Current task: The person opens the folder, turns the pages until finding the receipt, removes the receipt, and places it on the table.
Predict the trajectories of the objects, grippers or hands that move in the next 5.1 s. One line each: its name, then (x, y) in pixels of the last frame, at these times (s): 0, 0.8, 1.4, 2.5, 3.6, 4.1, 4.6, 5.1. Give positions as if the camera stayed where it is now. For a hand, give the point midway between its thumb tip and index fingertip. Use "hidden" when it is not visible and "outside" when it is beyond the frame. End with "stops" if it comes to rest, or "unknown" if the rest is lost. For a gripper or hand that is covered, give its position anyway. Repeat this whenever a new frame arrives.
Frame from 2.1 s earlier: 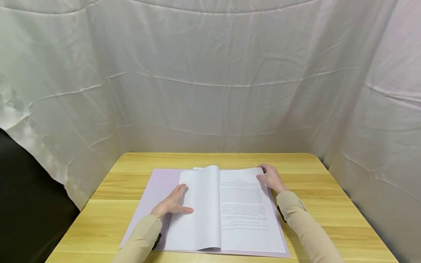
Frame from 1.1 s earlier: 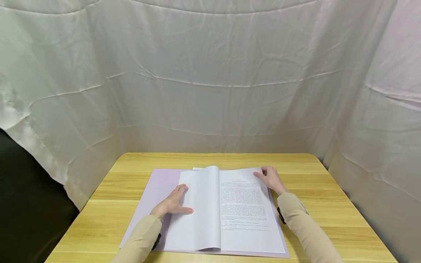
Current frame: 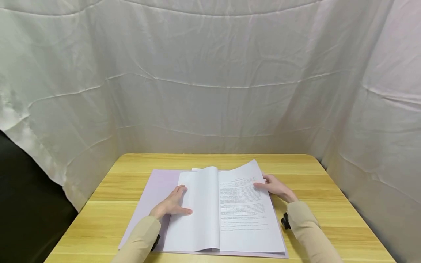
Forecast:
white printed page: (245, 207) (245, 206) (245, 205) (241, 202) (227, 201) (220, 198) (219, 199) (215, 201)
right hand: (254, 183) (254, 185) (252, 183) (250, 178) (240, 173) (237, 174) (237, 177) (244, 185)

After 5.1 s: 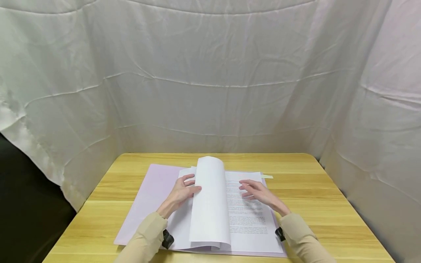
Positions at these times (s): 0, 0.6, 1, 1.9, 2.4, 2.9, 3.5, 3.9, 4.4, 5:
white printed page: (214, 200) (205, 202) (199, 203) (194, 207) stops
left hand: (200, 182) (191, 182) (187, 184) (181, 188) (181, 188) (183, 190) (187, 192) (188, 193) (190, 198) (190, 198)
right hand: (242, 184) (247, 190) (247, 192) unknown

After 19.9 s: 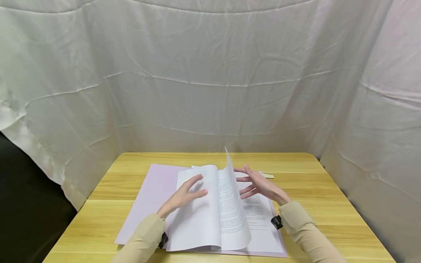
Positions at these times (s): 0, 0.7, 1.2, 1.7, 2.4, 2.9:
white printed page: (232, 202) (225, 200) (221, 200) (220, 199) (209, 201) (200, 203)
left hand: (206, 183) (212, 178) (209, 177) (207, 180) (195, 180) (184, 181)
right hand: (240, 168) (236, 171) (234, 173) (235, 174) (244, 188) (247, 192)

